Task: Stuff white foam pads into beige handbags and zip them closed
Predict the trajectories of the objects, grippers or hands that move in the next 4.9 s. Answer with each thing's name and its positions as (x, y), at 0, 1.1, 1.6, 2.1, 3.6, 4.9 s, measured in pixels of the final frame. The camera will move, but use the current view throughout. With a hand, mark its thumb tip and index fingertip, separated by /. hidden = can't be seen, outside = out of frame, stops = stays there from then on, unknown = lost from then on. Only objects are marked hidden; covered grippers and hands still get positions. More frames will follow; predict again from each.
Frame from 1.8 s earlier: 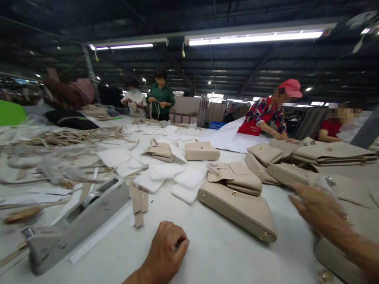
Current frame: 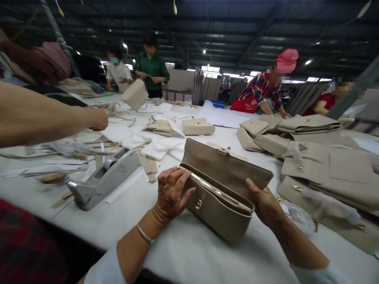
beige handbag: (218, 201) (213, 196) (207, 186) (213, 173) (207, 187) (231, 205)
white foam pad: (169, 143) (169, 143) (169, 143) (169, 143) (170, 142) (196, 239)
left hand: (191, 187)/(190, 173) (184, 192)/(186, 185) (171, 185)/(173, 179) (175, 182)/(180, 181) (176, 140)/(172, 140) outside/(216, 256)
right hand: (247, 178)/(239, 171) (209, 192)/(211, 192) (185, 190)/(178, 187) (195, 183)/(192, 185) (221, 185)/(221, 192) (209, 272)/(215, 246)

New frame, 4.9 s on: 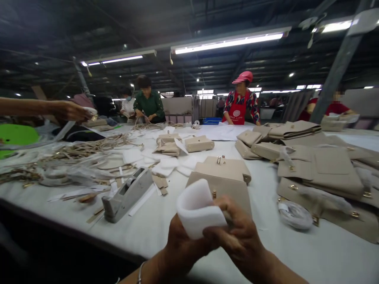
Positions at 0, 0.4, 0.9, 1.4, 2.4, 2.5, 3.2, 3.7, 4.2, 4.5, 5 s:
beige handbag: (222, 197) (222, 197) (220, 200) (218, 206) (221, 207) (221, 210) (219, 215) (217, 213) (218, 218) stops
white foam pad: (198, 210) (217, 205) (236, 164) (232, 176) (239, 174) (231, 174) (212, 189) (206, 201) (218, 208) (209, 208) (207, 205)
left hand: (217, 240)/(215, 226) (219, 220)/(217, 203) (207, 189)/(204, 180) (197, 203)/(204, 198) (198, 206)/(198, 206) (198, 209)/(197, 210) (196, 218)/(204, 210) (193, 217)/(202, 210) (193, 209)/(197, 205) (193, 210)/(197, 206) (194, 208)/(196, 202)
right hand: (208, 226)/(212, 216) (226, 221)/(216, 206) (242, 163)/(241, 160) (238, 184)/(240, 175) (243, 184)/(245, 172) (238, 184)/(240, 167) (225, 191)/(215, 173) (219, 198)/(209, 199) (205, 204)/(202, 206) (203, 209)/(204, 201) (211, 198)/(207, 196)

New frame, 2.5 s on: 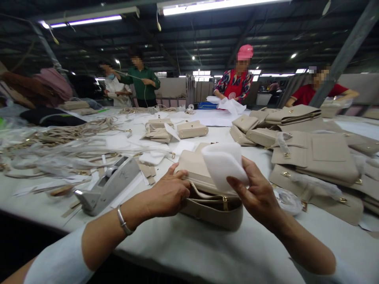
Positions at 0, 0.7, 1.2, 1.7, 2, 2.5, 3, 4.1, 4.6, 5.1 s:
beige handbag: (210, 204) (208, 209) (205, 208) (206, 212) (206, 213) (209, 213) (212, 215) (207, 220) (204, 217) (208, 195)
white foam pad: (224, 166) (204, 181) (197, 193) (211, 200) (203, 202) (200, 198) (197, 195) hidden hidden hidden
left hand: (185, 202)/(183, 203) (182, 212)/(192, 203) (179, 211)/(189, 202) (180, 202)/(184, 197) (179, 203)/(184, 198) (181, 201)/(184, 194) (186, 202)/(187, 198) (174, 196)/(183, 192) (177, 201)/(181, 194) (182, 200)/(183, 196)
right hand: (231, 177)/(235, 156) (215, 185)/(205, 164) (208, 191)/(197, 192) (193, 196)/(190, 198) (191, 203)/(192, 193) (200, 189)/(196, 188) (198, 197)/(202, 191) (196, 202)/(193, 202) (190, 203)/(191, 206) (196, 207)/(193, 202)

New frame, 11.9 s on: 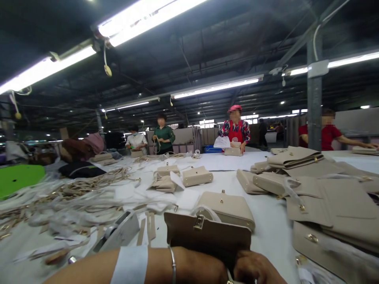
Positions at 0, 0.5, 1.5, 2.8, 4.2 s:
beige handbag: (207, 252) (215, 280) outside outside outside
left hand: outside (200, 273)/(212, 276) outside (233, 278)/(231, 270) (183, 243)/(186, 245)
right hand: outside (237, 272)/(242, 283) (239, 267)/(241, 283) (244, 278)/(243, 281) outside

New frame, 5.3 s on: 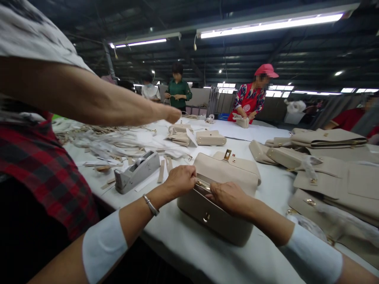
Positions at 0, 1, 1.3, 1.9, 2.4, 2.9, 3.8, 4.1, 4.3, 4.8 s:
beige handbag: (216, 207) (230, 201) (243, 196) (341, 156) (310, 152) (269, 147) stops
beige handbag: (240, 166) (240, 166) (240, 166) (240, 166) (240, 166) (231, 160) (208, 173) (208, 191) (205, 193) (199, 193)
right hand: (208, 195)/(215, 193) (251, 210)/(256, 190) (247, 211)/(243, 188) outside unknown

